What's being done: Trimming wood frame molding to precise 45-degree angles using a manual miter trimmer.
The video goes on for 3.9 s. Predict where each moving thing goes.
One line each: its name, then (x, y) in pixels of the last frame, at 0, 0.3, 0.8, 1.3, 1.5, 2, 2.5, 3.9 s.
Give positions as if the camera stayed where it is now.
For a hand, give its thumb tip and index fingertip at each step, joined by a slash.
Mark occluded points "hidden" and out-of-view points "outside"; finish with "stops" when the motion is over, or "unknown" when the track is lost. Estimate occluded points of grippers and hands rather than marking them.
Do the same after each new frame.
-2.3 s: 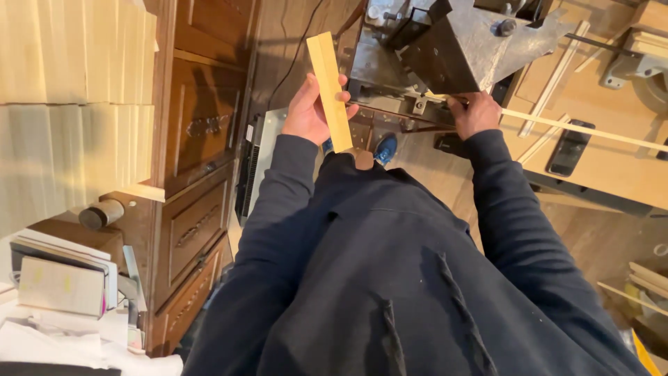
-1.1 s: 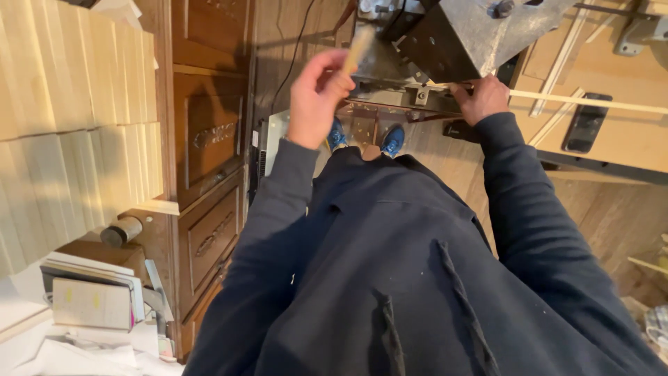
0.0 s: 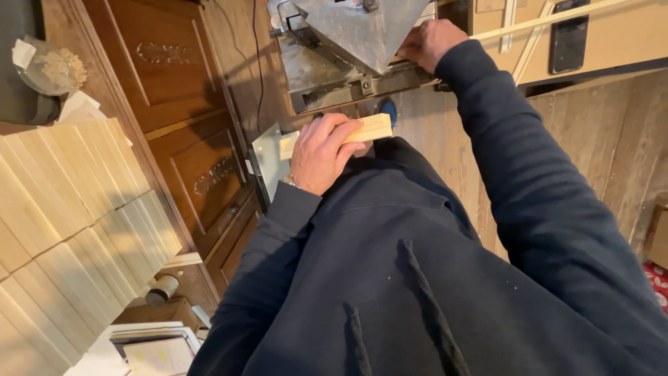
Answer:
long thin wood molding strip: (532, 23) (543, 21) (526, 10) outside outside stops
short mitered wood piece: (339, 136) (338, 137) (352, 131) (379, 116) (371, 123) (389, 115) (374, 94) (423, 85)
short mitered wood piece: (341, 129) (341, 130) (355, 123) (382, 116) (384, 118) (419, 102) (429, 88) (538, 24)
left hand: (362, 146)/(358, 123) (359, 147)/(355, 124) (373, 142)/(369, 119) (372, 122)/(379, 108) (369, 105)/(388, 100) (399, 117)/(407, 115) (384, 120)/(376, 111) (436, 95)/(418, 92)
right hand: (404, 52)/(402, 45) (410, 54)/(404, 49) (422, 41)/(419, 36) (433, 31)/(433, 26) (426, 70)/(417, 67) (432, 87)/(423, 81) (469, 80)/(448, 72) (530, 27)/(539, 42)

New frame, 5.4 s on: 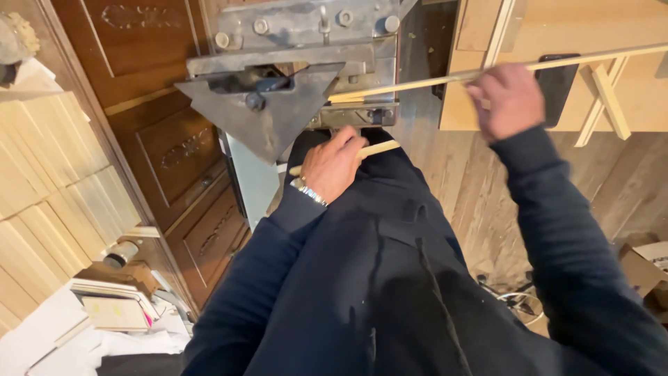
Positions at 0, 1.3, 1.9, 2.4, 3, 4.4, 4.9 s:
long thin wood molding strip: (491, 73) (340, 132) (347, 125) (359, 128) (318, 161) (234, 198) (54, 276)
short mitered wood piece: (350, 158) (340, 142) (336, 121) (360, 153) (355, 146) (210, 119) (218, 176)
left hand: (360, 155)/(359, 147) (349, 133)/(350, 115) (345, 103)/(338, 92) (373, 150)/(368, 151) (358, 135)/(361, 117) (210, 131)/(210, 113) (225, 164)/(233, 162)
right hand: (470, 90)/(476, 91) (427, 81)/(431, 71) (430, 73)/(436, 66) (431, 85)/(443, 78) (421, 108)/(422, 105) (365, 131)/(361, 122) (337, 129)/(330, 103)

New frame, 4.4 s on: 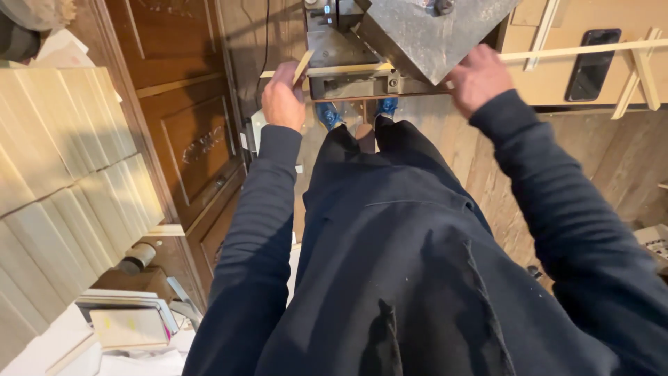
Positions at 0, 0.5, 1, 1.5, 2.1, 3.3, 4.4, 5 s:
long thin wood molding strip: (511, 55) (488, 61) (479, 59) (482, 60) (485, 55) (409, 57) (362, 69) (360, 71)
short mitered wood piece: (299, 71) (292, 139) (301, 124) (301, 139) (284, 104) hidden (296, 67) (296, 68)
left hand: (295, 85)/(301, 64) (302, 125)/(309, 122) (300, 134)/(319, 131) (298, 140)/(313, 133) (279, 102)/(293, 100) (325, 68)/(324, 62) (259, 69)/(256, 58) (262, 67)/(258, 60)
right hand: (456, 84)/(453, 75) (432, 81)/(429, 52) (431, 76)/(432, 67) (435, 73)/(433, 66) (436, 69)/(437, 69) (361, 106)/(354, 78) (330, 80)/(322, 71) (330, 82)/(321, 70)

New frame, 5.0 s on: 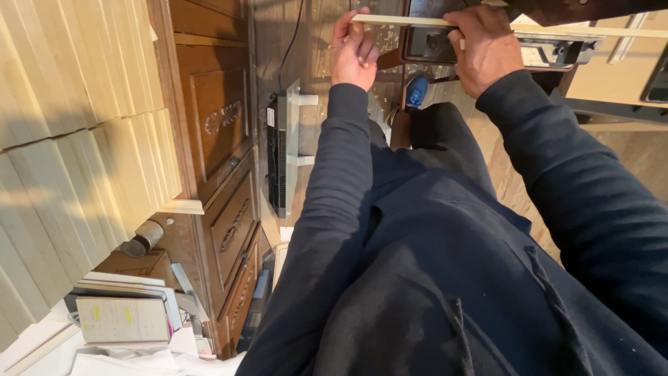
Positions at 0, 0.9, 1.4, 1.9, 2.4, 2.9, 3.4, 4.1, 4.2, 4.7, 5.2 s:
long thin wood molding strip: (491, 27) (508, 23) (512, 16) (529, 6) (529, 8) (524, 10) (526, 15) (645, 16) (647, 15) (649, 21) (656, 19)
short mitered wood piece: (407, 23) (401, 21) (402, 18) (364, 151) outside hidden hidden hidden hidden hidden hidden
left hand: (353, 26)/(352, 16) (345, 25)/(343, 16) (342, 28)/(340, 16) (370, 145)/(373, 131) outside (436, 5)/outside (442, 19)/(452, 10) (444, 30)/(452, 13) (445, 31)/(454, 14) (447, 33)/(457, 16) (447, 36)/(455, 19)
right hand: (459, 36)/(452, 21) (453, 33)/(446, 16) (460, 31)/(451, 9) (465, 26)/(466, 10) (477, 29)/(474, 11) (480, 34)/(479, 4) (481, 36)/(476, 3) (636, 47)/(621, 52) (643, 40)/(624, 43) (641, 28)/(624, 33) (638, 28)/(622, 24)

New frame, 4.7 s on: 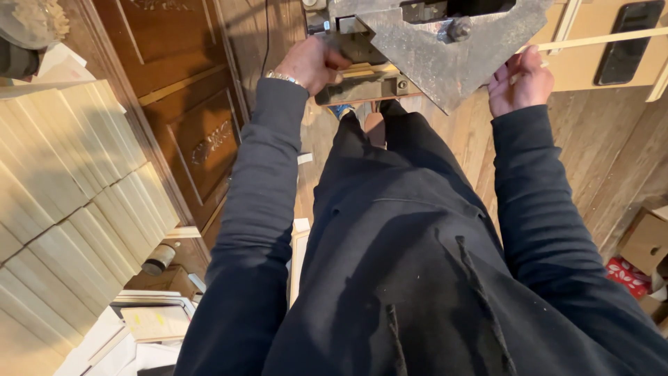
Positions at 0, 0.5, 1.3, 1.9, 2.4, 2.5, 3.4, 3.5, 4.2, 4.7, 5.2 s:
long thin wood molding strip: (527, 48) (535, 45) (529, 49) (525, 49) (519, 51) (515, 51) (520, 49) (519, 50) (539, 48) (545, 46) (538, 47)
left hand: (338, 79)/(346, 60) (340, 80)/(347, 62) (341, 80)/(343, 63) (348, 78)/(350, 63) stops
right hand: (539, 44)/(522, 50) (536, 44)/(522, 39) (513, 55)/(506, 44) (523, 46)/(509, 51) (528, 45)/(506, 51) (529, 44)/(507, 51) (540, 62)/(531, 72) (552, 69)/(547, 74) (480, 49)/(478, 38) (480, 55)/(477, 47) (477, 57)/(474, 49)

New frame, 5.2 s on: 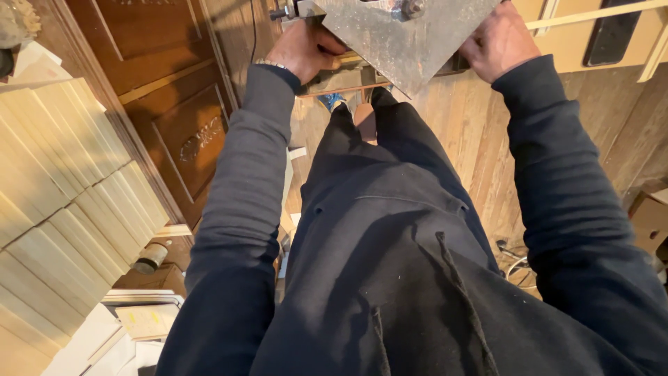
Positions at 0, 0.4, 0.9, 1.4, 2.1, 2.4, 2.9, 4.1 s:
long thin wood molding strip: (529, 25) (523, 24) (519, 30) (520, 32) (522, 30) (521, 30) (522, 31) (360, 41)
left hand: (334, 64)/(339, 49) (335, 62)/(338, 49) (341, 62)/(343, 37) (343, 62)/(340, 35) (341, 63)/(338, 41) (337, 63)/(337, 47) (335, 63)/(340, 47) (328, 40)/(335, 32)
right hand: (466, 39)/(462, 30) (453, 42)/(451, 27) (448, 49)/(443, 29) (438, 54)/(436, 38) (442, 55)/(436, 45) (439, 56)/(434, 44) (433, 61)/(430, 39) (440, 44)/(434, 35)

